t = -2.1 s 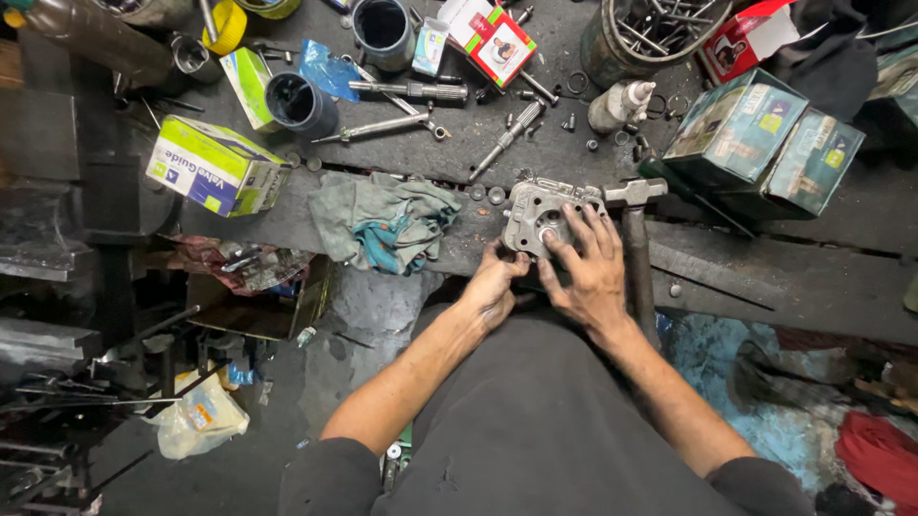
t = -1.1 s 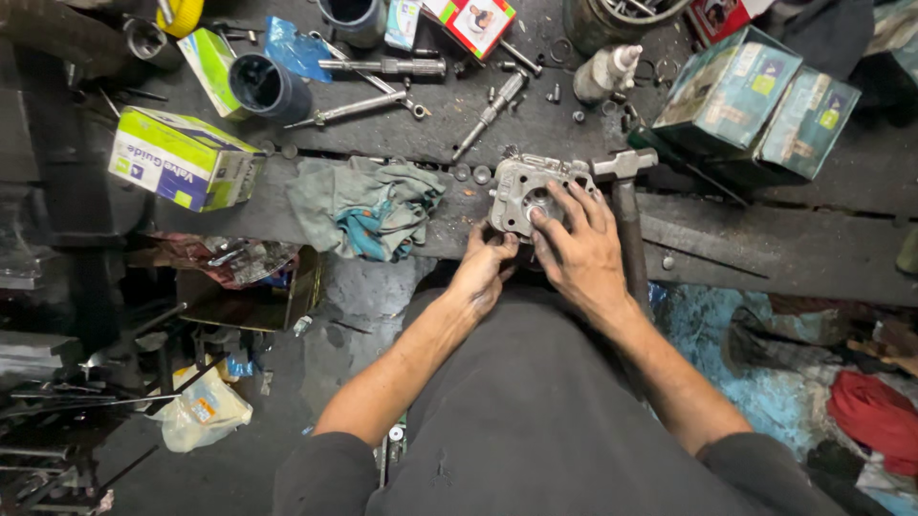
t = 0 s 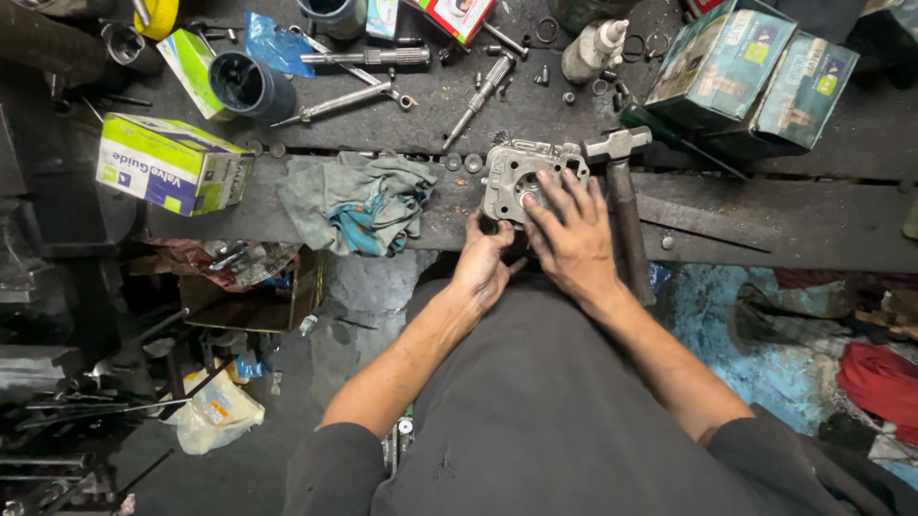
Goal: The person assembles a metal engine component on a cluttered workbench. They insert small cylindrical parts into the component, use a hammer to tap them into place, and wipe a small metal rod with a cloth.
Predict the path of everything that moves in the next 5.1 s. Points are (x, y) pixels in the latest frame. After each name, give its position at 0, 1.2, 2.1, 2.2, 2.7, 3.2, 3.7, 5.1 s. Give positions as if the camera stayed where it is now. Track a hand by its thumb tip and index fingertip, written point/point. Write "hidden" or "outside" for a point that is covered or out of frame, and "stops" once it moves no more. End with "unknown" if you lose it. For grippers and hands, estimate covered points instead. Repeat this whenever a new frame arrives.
metal engine cylinder head: (534, 183) (529, 184) (518, 206) (514, 209) (511, 197) (511, 198) (517, 191) (510, 193)
left hand: (513, 236)/(485, 203) (506, 230)/(485, 204) (495, 186)/(485, 156) (490, 172)/(480, 167) (486, 169)/(467, 171) (493, 161)/(474, 146) (525, 229)/(508, 154) (519, 221)/(505, 165)
right hand: (528, 224)/(526, 195) (529, 236)/(528, 201) (570, 195)/(567, 175) (561, 189)/(554, 186) (537, 156)/(526, 135) (545, 134)/(524, 138) (541, 141)/(522, 138) (527, 143)/(523, 135)

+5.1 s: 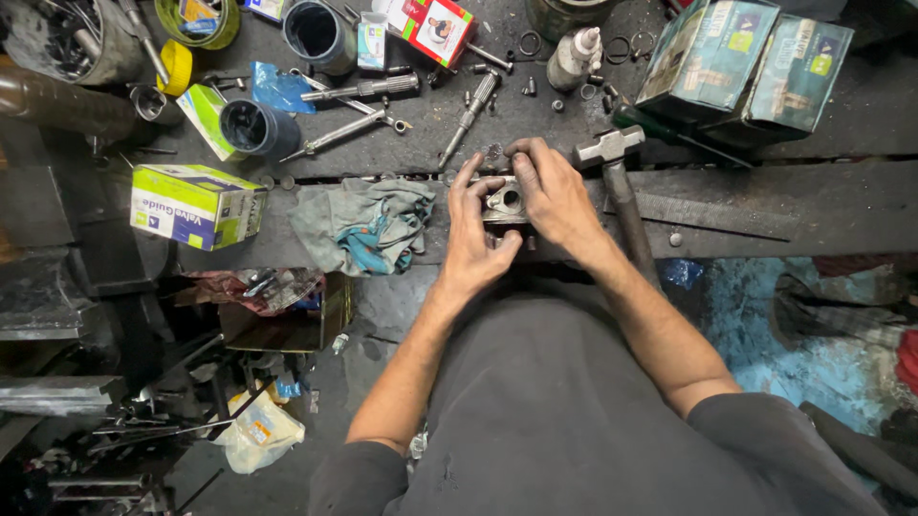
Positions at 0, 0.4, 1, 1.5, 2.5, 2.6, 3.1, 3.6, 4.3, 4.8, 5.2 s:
left hand: (517, 232)/(499, 179) (521, 234)/(501, 180) (518, 231)/(504, 181) (527, 241)/(503, 182) (524, 234)/(502, 187) (524, 235)/(502, 186) (528, 237)/(505, 185) (533, 250)/(502, 178) (524, 239)/(491, 190) stops
right hand: (517, 156)/(514, 149) (522, 155)/(518, 155) (522, 160)/(520, 159) (516, 165)/(519, 162) (517, 166)/(517, 162) (518, 162)/(519, 159) (516, 164)/(520, 159) (520, 166)/(519, 137) (539, 143)/(508, 152) stops

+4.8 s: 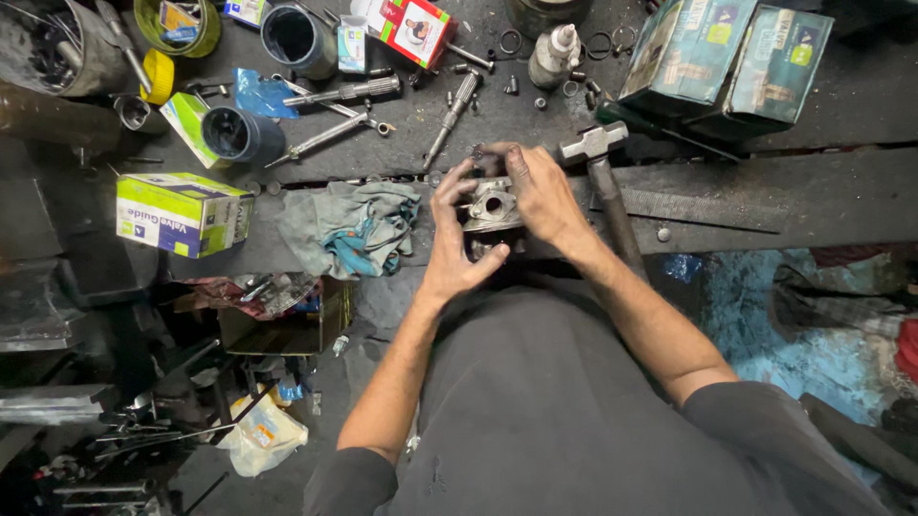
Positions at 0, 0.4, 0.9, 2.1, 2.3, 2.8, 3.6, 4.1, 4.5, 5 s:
metal engine cylinder head: (493, 211) (496, 210) (494, 211) (544, 169) (821, 261) hidden hidden outside outside outside
small engine valve: hidden hidden hidden hidden hidden hidden hidden outside outside (835, 202)
left hand: (512, 246)/(472, 181) (510, 242)/(480, 186) (513, 248)/(473, 186) (543, 238)/(465, 145) (717, 407)/(654, 422) unknown
right hand: (512, 153)/(491, 153) (512, 146)/(492, 166) (506, 147)/(487, 172) (648, 150)/(629, 60) (887, 358)/outside unknown

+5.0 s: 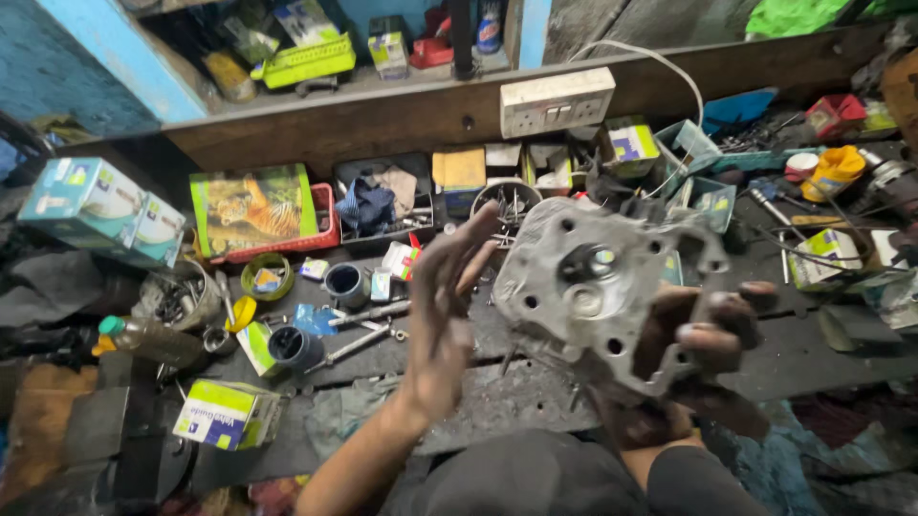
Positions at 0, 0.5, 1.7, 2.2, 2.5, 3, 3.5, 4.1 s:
metal engine cylinder head: (605, 291) (490, 367) (486, 396) stops
small engine valve: (584, 300) (493, 383) hidden (492, 413) hidden hidden hidden (423, 329)
left hand: (473, 327)/(471, 236) (457, 358)/(473, 335) (479, 441)/(467, 428) (479, 441)/(468, 429) (476, 434)/(463, 420) (473, 421)/(477, 418) (421, 332)/(408, 332) (458, 389)/(461, 387)
right hand: (579, 329)/(622, 258) (534, 400)/(537, 342) (484, 421)/(482, 409) (477, 411)/(474, 395) (529, 369)/(529, 356) (492, 402)/(490, 381) (541, 399)/(544, 380) (516, 402)/(522, 364)

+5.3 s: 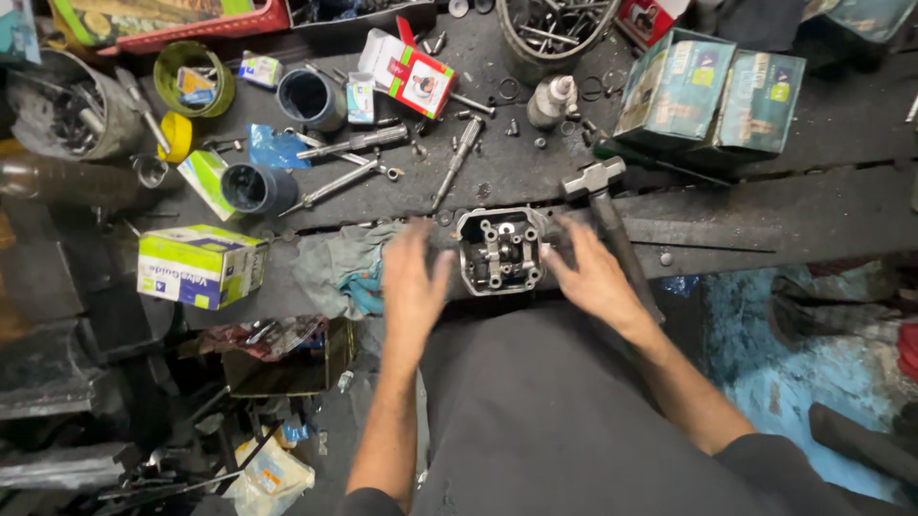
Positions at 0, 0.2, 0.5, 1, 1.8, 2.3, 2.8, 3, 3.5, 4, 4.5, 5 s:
left hand: (446, 259)/(423, 225) (400, 259)/(405, 237) (384, 256)/(386, 247) (401, 252)/(400, 232) (459, 259)/(452, 235) (418, 247)/(417, 220) (413, 236)/(416, 214) (406, 236)/(411, 216) (409, 233)/(419, 213) (410, 236)/(419, 216) (447, 261)/(461, 248) (506, 264)/(510, 254)
right hand: (543, 250)/(558, 214) (554, 214)/(558, 189) (494, 167)/(509, 119) (556, 147)/(547, 148) (865, 33)/(869, 17) (809, 8)/outside outside outside (813, 5)/outside (819, 5)/outside (756, 84)/(770, 61) (612, 214)/(612, 181)

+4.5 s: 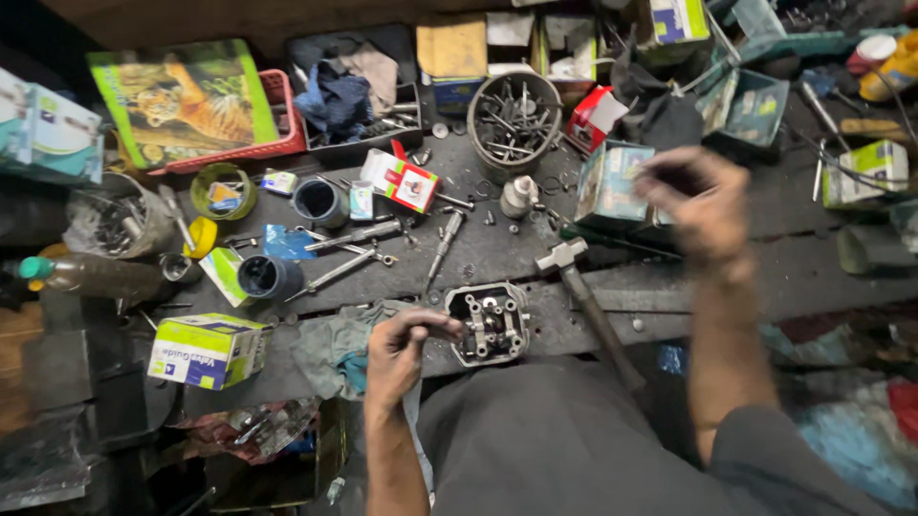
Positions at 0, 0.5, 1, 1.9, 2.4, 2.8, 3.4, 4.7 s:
thin metal rod tool: hidden (521, 280) (520, 293) (495, 299) (439, 305) (428, 361) (425, 439) (297, 447)
left hand: (427, 328)/(439, 319) (473, 323)/(479, 318) (468, 320)/(472, 323) (486, 314)/(485, 286) (449, 304)/(462, 290) (409, 360)/(412, 367) (431, 427)/(427, 425) (307, 454)/(303, 423)
right hand: (647, 184)/(652, 169) (555, 281)/(552, 256) (555, 289)/(547, 268) (500, 303)/(505, 283) (464, 334)/(458, 318) (456, 369)/(450, 371) (470, 426)/(455, 440) (359, 447)/(329, 462)

